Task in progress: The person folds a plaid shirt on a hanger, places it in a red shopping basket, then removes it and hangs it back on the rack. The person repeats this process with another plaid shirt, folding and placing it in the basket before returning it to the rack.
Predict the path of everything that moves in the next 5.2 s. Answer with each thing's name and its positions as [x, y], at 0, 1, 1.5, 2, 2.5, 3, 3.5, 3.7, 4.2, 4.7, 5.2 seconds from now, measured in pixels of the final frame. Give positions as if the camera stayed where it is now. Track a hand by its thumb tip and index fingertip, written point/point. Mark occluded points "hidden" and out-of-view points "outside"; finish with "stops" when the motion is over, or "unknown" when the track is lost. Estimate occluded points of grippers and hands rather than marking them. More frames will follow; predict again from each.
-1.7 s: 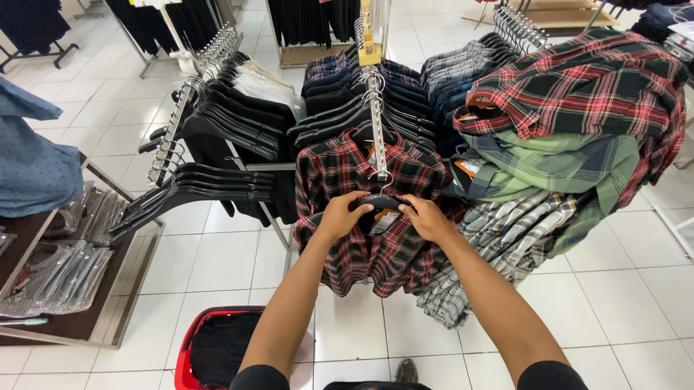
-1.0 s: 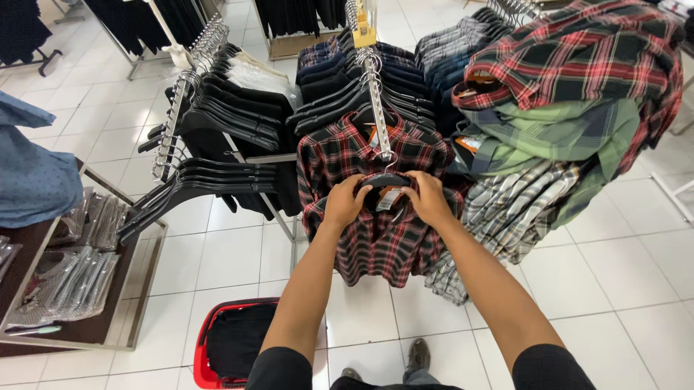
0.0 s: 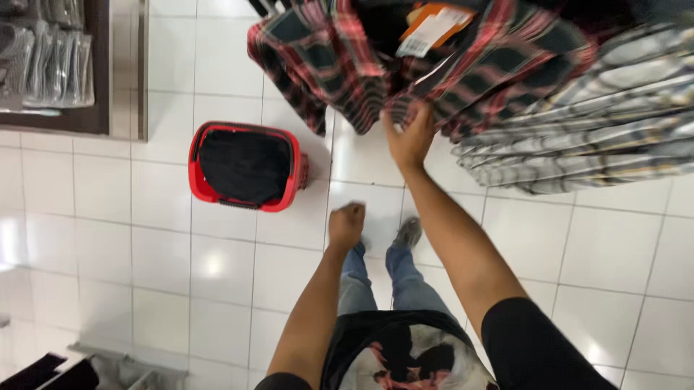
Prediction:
red and black plaid shirt on a hanger: [407, 70] [407, 89] [395, 146] [385, 154] [391, 151] [395, 134] [397, 123] [395, 118] [399, 116] [401, 115] [400, 110]
left hand: [362, 207]/[362, 210] [378, 180]/[380, 161] [385, 221]/[386, 209] [380, 230]/[378, 225] [380, 228]/[384, 225] [383, 218]/[387, 211] [382, 211]/[386, 206] [381, 208]/[384, 201] [385, 193]/[379, 188] [381, 184]/[382, 183] [382, 187]/[387, 182]
right hand: [385, 113]/[413, 103] [401, 181]/[396, 184] [395, 223]/[401, 219] [384, 234]/[389, 229] [393, 221]/[392, 226] [399, 208]/[398, 222] [400, 197]/[396, 195] [402, 192]/[393, 193] [388, 195]/[389, 190] [388, 194]/[389, 193] [395, 185]/[390, 186]

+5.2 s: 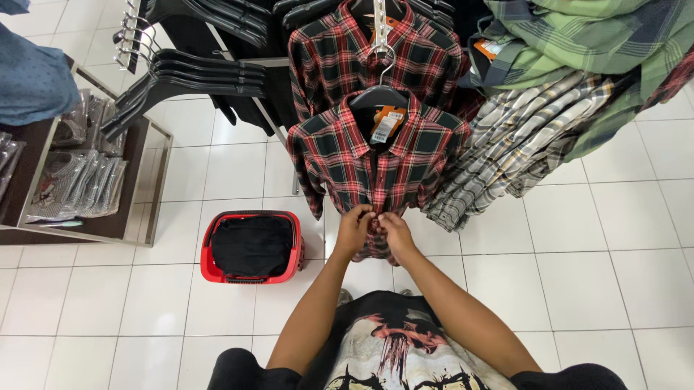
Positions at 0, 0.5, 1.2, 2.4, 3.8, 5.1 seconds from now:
left hand: [372, 212]/[375, 209] [378, 217]/[383, 212] [374, 181]/[367, 161] [377, 190]/[380, 185] [373, 183]/[373, 183] [367, 170]/[362, 161]
right hand: [380, 216]/[377, 218] [375, 199]/[395, 190] [395, 191]/[403, 190] [384, 191]/[383, 188] [380, 188]/[380, 186] [387, 161]/[392, 160]

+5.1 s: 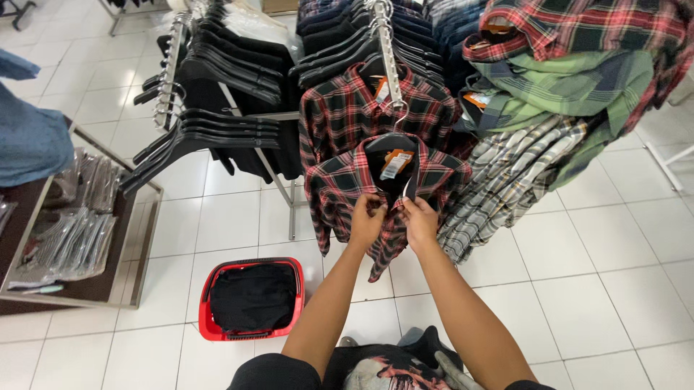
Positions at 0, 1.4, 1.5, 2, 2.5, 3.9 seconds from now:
left hand: [385, 207]/[380, 199] [392, 193]/[385, 192] [392, 195]/[386, 194] [387, 195]/[385, 191] [389, 195]/[389, 198] [384, 189]/[386, 192]
right hand: [403, 197]/[406, 197] [401, 196]/[403, 193] [401, 195]/[402, 193] [395, 195]/[397, 192] [399, 196]/[395, 191] [395, 189]/[392, 190]

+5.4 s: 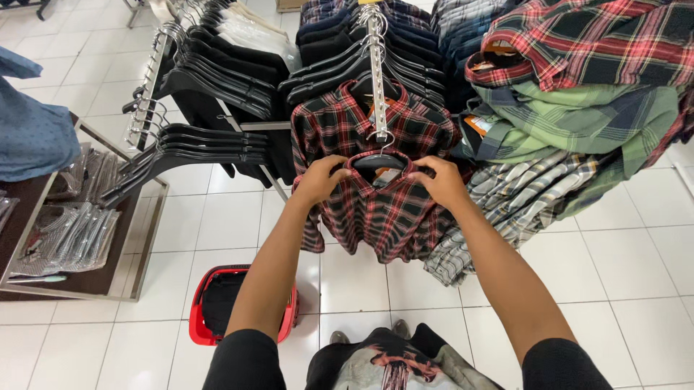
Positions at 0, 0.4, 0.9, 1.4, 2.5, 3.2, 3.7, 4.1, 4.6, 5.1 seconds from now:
red and black plaid shirt on a hanger: [380, 211] [378, 207] [380, 175] [372, 191] [380, 217] [380, 227] [382, 230] [382, 229] [380, 204] [380, 204]
left hand: [350, 169]/[349, 159] [353, 169]/[358, 153] [337, 210]/[331, 210] [329, 223]/[330, 230] [337, 256]/[338, 257] [320, 273]/[318, 275] [311, 277]/[306, 282] [314, 292]/[308, 288] [353, 352]/[347, 355] [320, 269]/[319, 257]
right hand: [410, 175]/[414, 162] [415, 187]/[419, 171] [396, 242]/[394, 232] [410, 237]/[414, 239] [404, 266]/[412, 264] [427, 276]/[432, 263] [437, 260]/[443, 266] [441, 287]/[446, 288] [423, 353]/[423, 354] [410, 249]/[413, 241]

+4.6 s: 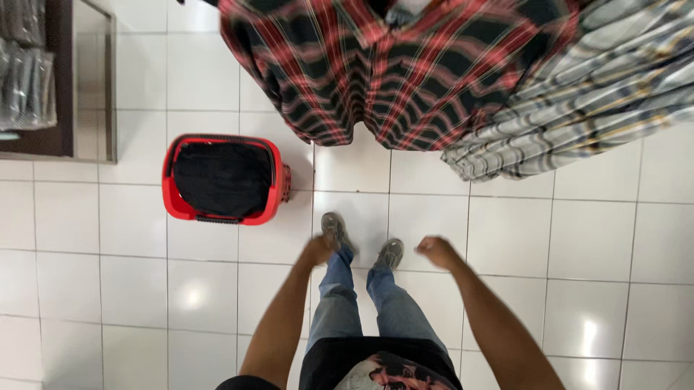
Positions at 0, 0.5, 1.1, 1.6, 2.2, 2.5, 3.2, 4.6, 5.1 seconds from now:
red and black plaid shirt on a hanger: [385, 70] [385, 70] [378, 30] outside outside stops
left hand: [338, 242]/[333, 242] [286, 158]/[286, 139] outside outside outside outside outside outside outside
right hand: [417, 249]/[416, 249] [425, 138]/[432, 125] outside outside outside outside outside outside outside

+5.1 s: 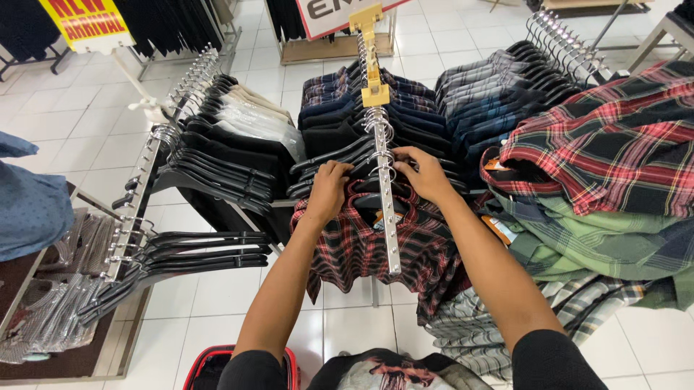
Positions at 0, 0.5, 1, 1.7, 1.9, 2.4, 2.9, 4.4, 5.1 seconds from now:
empty black plastic hanger: hidden [395, 159] [397, 160] [411, 142] [420, 139] [474, 167] [426, 313] [396, 286] [388, 288]
left hand: [345, 175]/[351, 168] [359, 171]/[365, 164] [363, 164]/[367, 157] [407, 152]/[397, 117] [409, 157]/[402, 126] [411, 217]/[406, 188] [376, 318]/[370, 278] [343, 305]/[338, 286] [547, 180]/[512, 143]
right hand: [394, 163]/[392, 151] [391, 153]/[390, 148] [391, 155]/[386, 149] [410, 135]/[408, 130] [426, 127]/[425, 123] [481, 152]/[495, 148] [428, 288]/[424, 275] [421, 302]/[421, 279] [611, 202]/[636, 175]

